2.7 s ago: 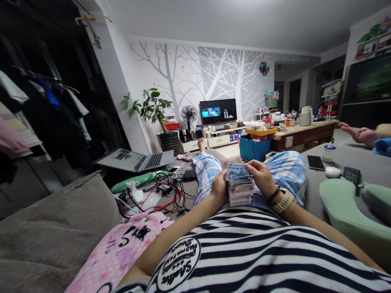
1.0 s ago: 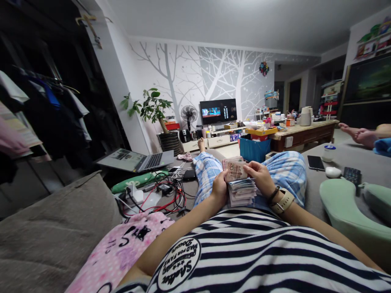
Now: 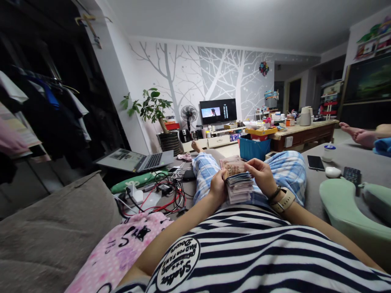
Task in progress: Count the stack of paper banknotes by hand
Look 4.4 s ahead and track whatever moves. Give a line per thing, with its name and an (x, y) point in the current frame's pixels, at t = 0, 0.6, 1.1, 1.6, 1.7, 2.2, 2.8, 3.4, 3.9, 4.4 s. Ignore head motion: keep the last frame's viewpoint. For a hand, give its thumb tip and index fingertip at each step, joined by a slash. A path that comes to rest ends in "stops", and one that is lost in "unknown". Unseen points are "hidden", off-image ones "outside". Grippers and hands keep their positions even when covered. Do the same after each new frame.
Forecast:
stack of paper banknotes: (238, 181) (235, 179) (235, 179) (238, 144) (239, 140) (235, 128) (233, 142) (236, 145) stops
right hand: (245, 165)/(247, 169) (243, 166)/(244, 172) (244, 164)/(245, 171) (242, 135)/(244, 139) (241, 130)/(244, 134) (238, 121)/(239, 125) (237, 136)/(238, 141) (239, 140)/(240, 143) stops

